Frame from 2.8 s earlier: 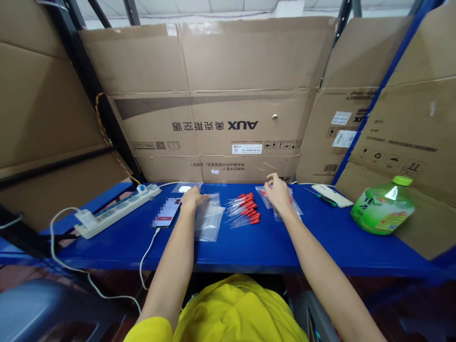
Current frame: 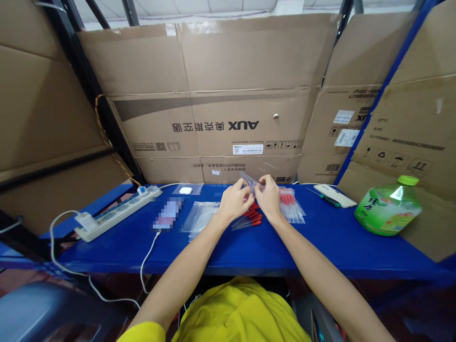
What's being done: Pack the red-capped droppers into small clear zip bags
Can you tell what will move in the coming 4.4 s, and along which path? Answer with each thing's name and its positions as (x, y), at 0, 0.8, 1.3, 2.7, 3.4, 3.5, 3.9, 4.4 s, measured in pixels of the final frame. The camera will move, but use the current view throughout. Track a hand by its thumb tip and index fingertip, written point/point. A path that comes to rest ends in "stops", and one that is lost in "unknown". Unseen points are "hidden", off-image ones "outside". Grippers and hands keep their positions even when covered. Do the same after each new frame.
clear zip bag: (247, 184) (234, 183) (229, 187) (220, 186) (208, 187) (209, 187) (213, 185) (218, 188)
red-capped dropper: hidden hidden hidden (239, 198) (241, 186) (239, 186) (236, 187) (228, 190)
left hand: (251, 196)/(249, 199) (237, 174)/(247, 182) (239, 179)/(243, 185) (219, 178)/(222, 180) (203, 178)/(210, 179) (204, 178)/(211, 178) (207, 178)/(215, 176) (216, 178)/(222, 175)
right hand: (260, 186)/(259, 184) (246, 194)/(236, 187) (244, 194)/(236, 187) (251, 199)/(249, 199) (252, 185)/(252, 185) (251, 186)/(250, 186) (250, 187)/(248, 186) (238, 195)/(238, 193)

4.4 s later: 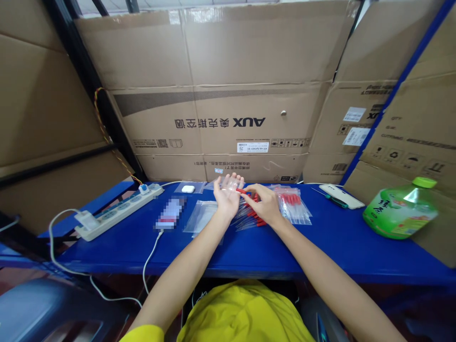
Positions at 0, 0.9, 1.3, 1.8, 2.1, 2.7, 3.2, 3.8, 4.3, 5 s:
clear zip bag: (222, 187) (217, 186) (215, 185) (213, 184) (212, 185) (228, 185) (223, 188) (215, 186) (219, 186) (227, 187)
red-capped dropper: (234, 190) (221, 186) (219, 186) (217, 184) (216, 185) hidden hidden hidden hidden hidden
red-capped dropper: hidden hidden (244, 199) (247, 194) (246, 185) (234, 189) hidden hidden hidden hidden
red-capped dropper: hidden hidden hidden hidden hidden hidden (244, 199) (246, 197) (239, 191) (233, 190)
left hand: (221, 176)/(227, 174) (222, 178)/(223, 178) (217, 177)/(219, 177) (212, 176)/(216, 176) (210, 177)/(214, 178) (237, 184)/(237, 178) (229, 183)/(229, 183) (217, 179)/(218, 180) (220, 179)/(222, 180) (234, 183)/(234, 181)
right hand: (244, 195)/(244, 192) (257, 197)/(255, 196) (256, 202)/(252, 200) (259, 189)/(256, 189) (259, 186)/(258, 186) (247, 195)/(248, 197) (253, 196)/(256, 198) (257, 195)/(256, 196) (249, 194)/(249, 192) (243, 196)/(242, 194)

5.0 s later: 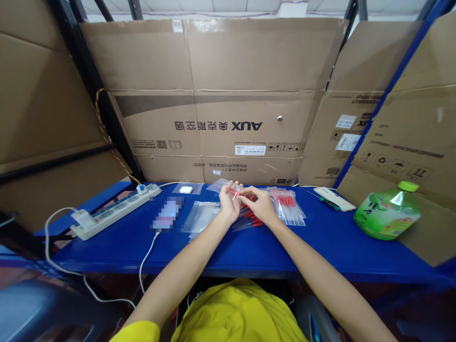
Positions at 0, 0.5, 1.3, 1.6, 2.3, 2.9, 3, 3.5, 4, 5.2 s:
red-capped dropper: hidden hidden (245, 206) (245, 198) (233, 192) (232, 191) (232, 191) (235, 192) (234, 191) hidden
left hand: (231, 184)/(231, 182) (237, 187)/(236, 185) (219, 181)/(222, 182) (211, 179)/(218, 179) (226, 181)/(229, 183) (235, 184)/(237, 184) (237, 186)/(237, 184) (242, 190)/(243, 184) (240, 190)/(237, 185) (225, 181)/(228, 179)
right hand: (239, 197)/(238, 195) (241, 195)/(237, 192) (254, 208)/(256, 206) (256, 197)/(257, 197) (240, 196)/(240, 195) (239, 196)/(240, 196) (239, 195)/(241, 197) (240, 195)/(246, 200) (243, 195)/(245, 196) (257, 210)/(252, 208)

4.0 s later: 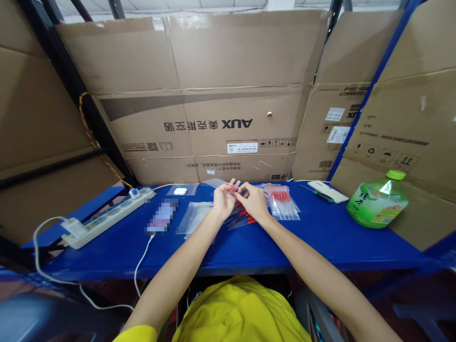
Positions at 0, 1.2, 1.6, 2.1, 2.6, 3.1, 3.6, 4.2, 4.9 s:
clear zip bag: (221, 186) (214, 185) (211, 184) (211, 183) (221, 184) (227, 186) (243, 185) (245, 194) (250, 194)
red-capped dropper: hidden (240, 208) (240, 198) (233, 191) (226, 189) hidden hidden hidden hidden
left hand: (233, 189)/(229, 184) (218, 181)/(221, 178) (210, 179)/(217, 175) (212, 180)/(216, 175) (227, 185)/(233, 179) (231, 185)/(236, 181) (234, 176)/(251, 193) (244, 181)/(242, 182) (240, 178)/(239, 178)
right hand: (236, 193)/(239, 194) (252, 208)/(247, 205) (254, 199)/(250, 198) (241, 194)/(239, 192) (234, 195)/(236, 193) (236, 194)/(236, 185) (254, 176)/(253, 179) (251, 181)/(253, 184) (254, 178)/(256, 183)

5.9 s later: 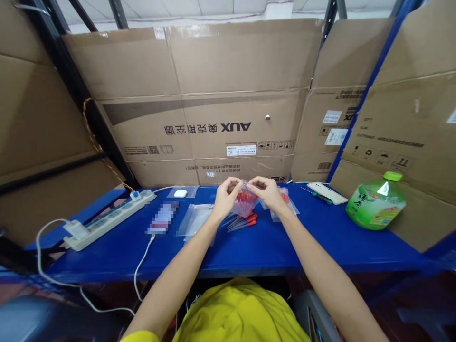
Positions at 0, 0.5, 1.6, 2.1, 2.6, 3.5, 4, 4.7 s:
clear zip bag: (244, 199) (244, 202) (241, 201) (241, 197) (246, 192) (273, 201) (281, 204) (281, 204)
clear zip bag: hidden hidden hidden hidden hidden (206, 225) (210, 211) (210, 222)
left hand: (245, 184)/(243, 185) (246, 186)/(245, 189) (244, 185)/(243, 187) (240, 181)/(240, 186) (236, 180)/(236, 183) (204, 209)/(200, 203) (207, 195)/(209, 197) (209, 209)/(209, 204)
right hand: (247, 186)/(248, 188) (244, 189)/(247, 192) (245, 188)/(246, 190) (247, 184)/(247, 187) (255, 179)/(259, 184) (285, 194)/(284, 188) (253, 190)/(249, 188) (241, 199)/(238, 201)

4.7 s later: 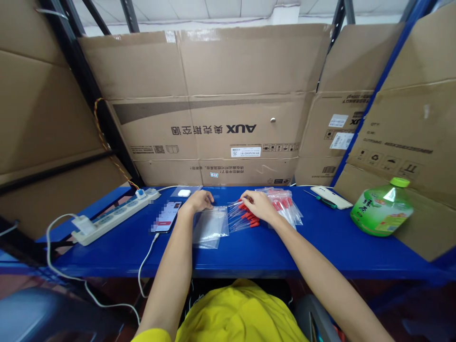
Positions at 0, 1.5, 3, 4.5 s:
clear zip bag: (213, 221) (244, 186) (246, 192) (226, 185)
left hand: (212, 209)/(212, 204) (244, 200)/(245, 196) (243, 196)/(244, 197) (226, 177)/(226, 175)
right hand: (244, 200)/(241, 202) (245, 189)/(245, 192) (255, 189)/(254, 190) (244, 194)/(243, 187)

